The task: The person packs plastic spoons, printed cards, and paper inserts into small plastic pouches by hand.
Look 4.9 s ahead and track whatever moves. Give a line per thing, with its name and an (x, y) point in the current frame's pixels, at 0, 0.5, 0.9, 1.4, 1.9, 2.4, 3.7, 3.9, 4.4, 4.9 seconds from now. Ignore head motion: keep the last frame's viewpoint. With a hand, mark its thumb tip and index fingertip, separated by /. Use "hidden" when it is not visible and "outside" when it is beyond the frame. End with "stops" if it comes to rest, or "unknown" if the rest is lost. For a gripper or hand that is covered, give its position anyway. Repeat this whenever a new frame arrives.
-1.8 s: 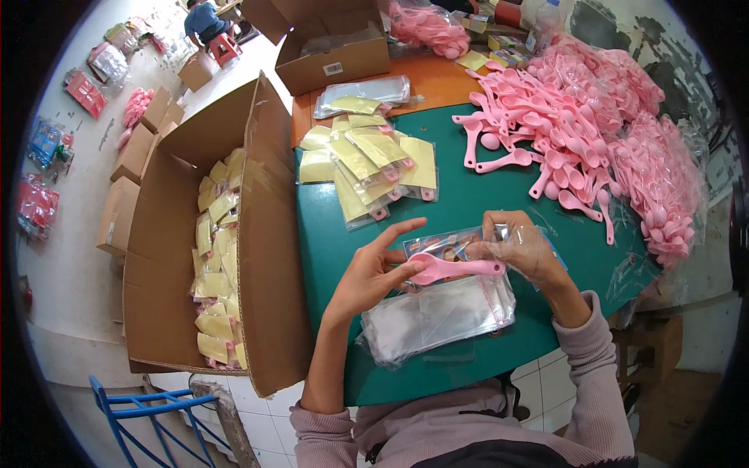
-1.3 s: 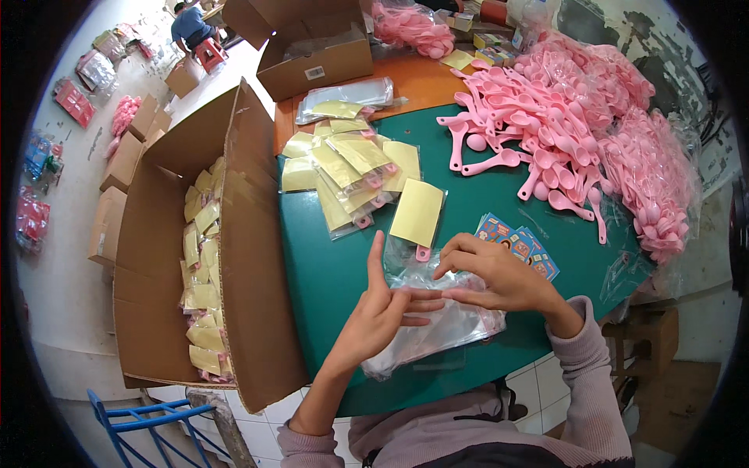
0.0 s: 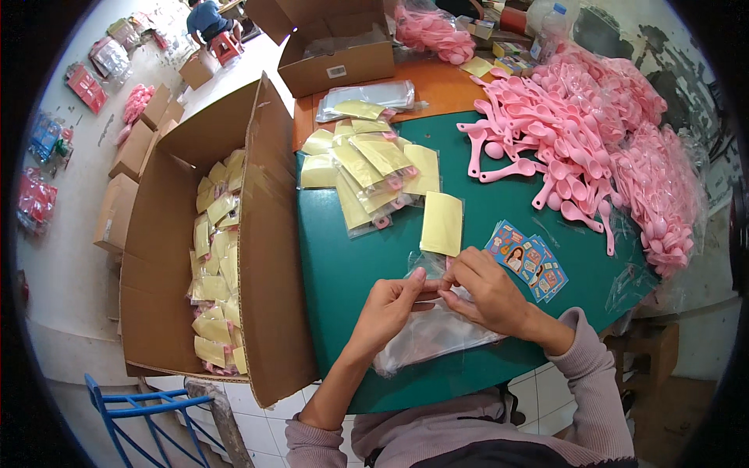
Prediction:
clear pouch packed with pink spoon and yellow-backed card: (441, 229) (441, 242) (447, 239) (433, 253) (428, 253) (429, 250) (331, 140) stops
pink plastic spoon: (509, 171) (509, 171) (509, 171) (509, 171) (509, 171) (509, 171) (493, 176) (493, 200) (467, 240) (472, 234)
left hand: (422, 268)/(443, 283) (429, 274)/(440, 285) (432, 271)/(451, 282) (426, 302)/(420, 292) (429, 300)/(420, 296) (425, 299)/(419, 295) (441, 279)/(423, 269) (431, 279)/(422, 270) (433, 280)/(421, 259) (436, 277)/(424, 253)
right hand: (447, 294)/(451, 285) (496, 315)/(500, 300) (589, 218)/(597, 183) (463, 294)/(467, 281) (459, 278)/(464, 276) (461, 276)/(459, 258) (487, 192)/(475, 178) (500, 198)/(495, 179) (489, 219)/(485, 207) (495, 215)/(492, 201)

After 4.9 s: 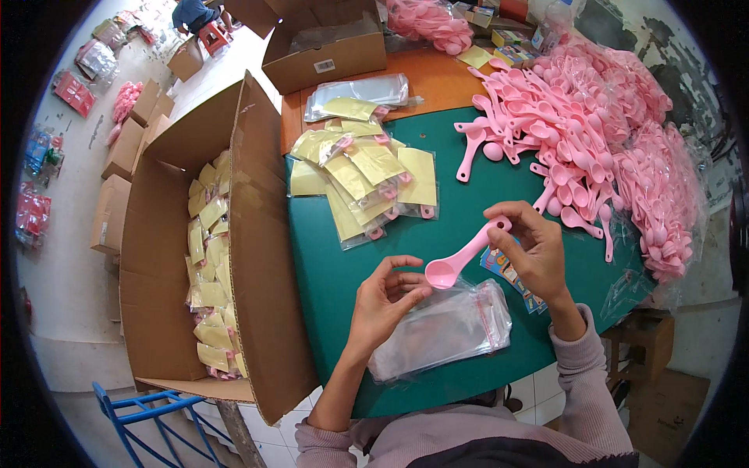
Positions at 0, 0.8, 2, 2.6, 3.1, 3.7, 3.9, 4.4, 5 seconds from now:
pink plastic spoon: (466, 254) (454, 270) (448, 280) (428, 338) (415, 330) (446, 343) (452, 337) (449, 338) (462, 316)
clear plastic pouch: (424, 314) (425, 311) (430, 305) (435, 316) (430, 302) (437, 327) (443, 325) (449, 325) (441, 291)
blue printed card with yellow back: hidden hidden hidden hidden (511, 260) (482, 316) (472, 320) (452, 321) (433, 278)
left hand: (429, 289)/(417, 263) (428, 289)/(423, 261) (427, 290)/(429, 266) (432, 297)/(456, 294) (419, 284)/(444, 280) (460, 319)/(468, 289) (460, 328)/(463, 273) (449, 330)/(429, 259) (416, 343)/(389, 292)
right hand: (490, 231)/(488, 214) (474, 249)/(471, 232) (466, 253)/(464, 242) (519, 346)/(467, 305) (539, 260)/(541, 244) (481, 319)/(482, 304) (489, 323)/(497, 302) (476, 319)/(473, 304) (472, 333)/(465, 302)

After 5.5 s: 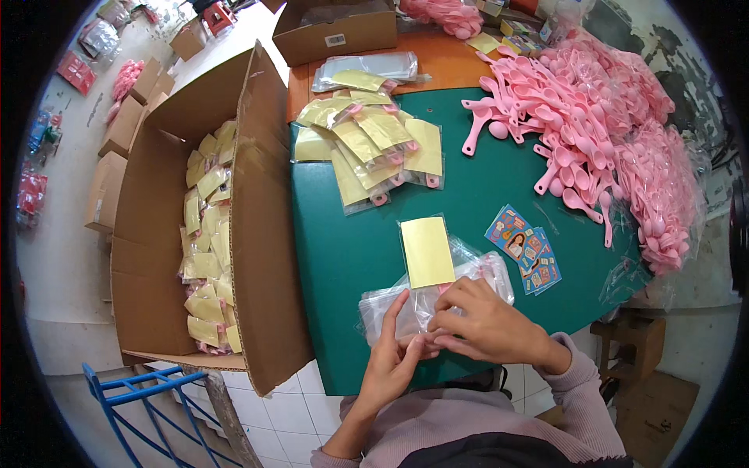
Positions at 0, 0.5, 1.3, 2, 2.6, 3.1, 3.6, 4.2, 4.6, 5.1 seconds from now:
pink plastic spoon: (445, 288) (449, 296) (453, 295) (459, 319) (454, 256) (361, 137) stops
clear plastic pouch: (427, 263) (431, 268) (431, 275) (432, 286) (418, 218) (334, 125) stops
blue printed card with yellow back: (427, 252) (430, 258) (427, 262) (432, 281) (416, 212) (332, 122) stops
pink plastic spoon: hidden hidden hidden hidden hidden hidden hidden (504, 254) (488, 263) (452, 299)
clear plastic pouch: hidden hidden hidden hidden hidden (427, 275) (419, 301) (419, 299) (422, 302) (431, 313)
pink plastic spoon: (476, 130) (476, 130) (476, 130) (476, 130) (476, 130) (478, 144) (465, 222) (472, 221) stops
left hand: (420, 336)/(401, 293) (426, 323)/(409, 281) (431, 352)/(437, 326) (427, 338)/(416, 331) (406, 281)/(388, 226) (428, 276)/(414, 252) (424, 286)/(417, 274) (430, 278)/(420, 261) (436, 285)/(434, 253) (441, 286)/(456, 289)
right hand: (442, 342)/(437, 327) (448, 360)/(445, 347) (461, 314)/(465, 303) (462, 315)/(466, 313) (480, 269)/(476, 222) (503, 139)/(479, 112) (504, 208)/(496, 192) (537, 237)/(520, 230) (522, 244)/(515, 230) (490, 292)/(484, 260)

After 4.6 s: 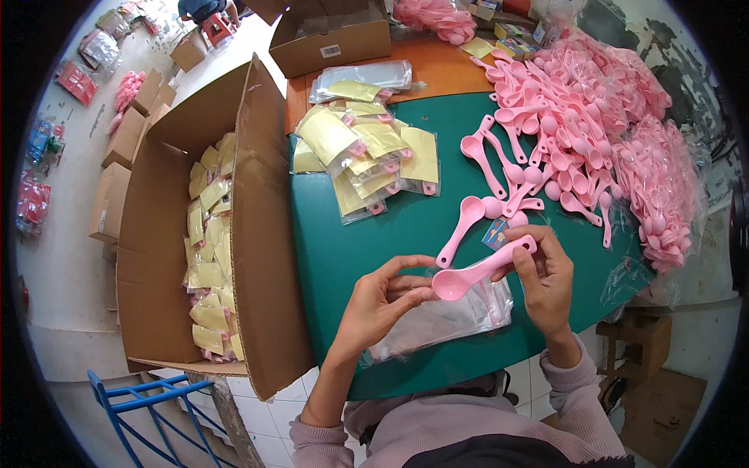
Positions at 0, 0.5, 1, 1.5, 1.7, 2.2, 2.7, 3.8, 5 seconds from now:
pink plastic spoon: (482, 269) (446, 306) (418, 326) (430, 327) (439, 325) (450, 335) (464, 334) (429, 316) (414, 310)
clear plastic pouch: (419, 309) (428, 319) (431, 308) (439, 316) (445, 314) (462, 324) (464, 324) (424, 286) (389, 295)
blue printed card with yellow back: hidden (526, 253) (522, 260) (502, 282) (488, 302) (488, 319) (471, 318) (424, 275) (383, 286)
left hand: (433, 291)/(431, 261) (436, 292)/(452, 295) (421, 275)/(449, 283) (441, 287)/(453, 288) (450, 298)/(450, 300) (468, 316)/(473, 302) (473, 321)/(463, 256) (409, 336)/(392, 298) (394, 338)/(380, 296)
right hand: (516, 250)/(509, 235) (483, 298)/(477, 266) (529, 261)/(534, 236) (525, 267)/(521, 255) (507, 290)/(502, 276) (509, 310)/(500, 297) (482, 325)/(469, 308) (464, 341)/(454, 305) (466, 402)/(467, 392)

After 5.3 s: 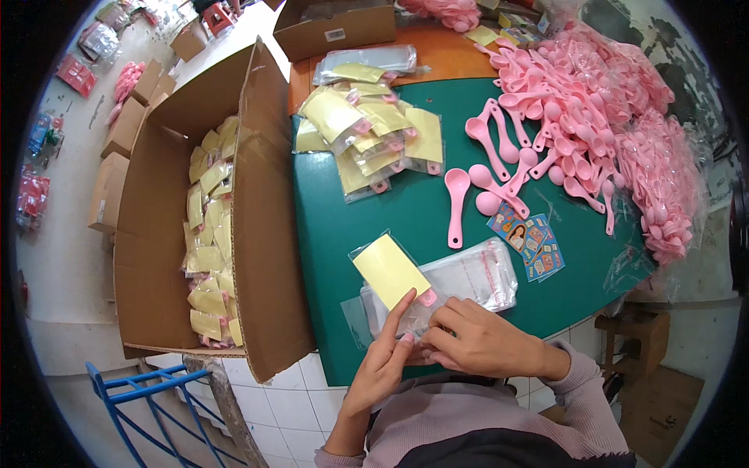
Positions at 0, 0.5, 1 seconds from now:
pink plastic spoon: (426, 296) (423, 306) (428, 312)
clear plastic pouch: (396, 278) (394, 288) (404, 293)
left hand: (405, 335)/(408, 292) (405, 343)/(395, 299) (412, 342)/(415, 303)
right hand: (438, 358)/(439, 338) (438, 367)/(431, 357) (573, 327)/(574, 317)

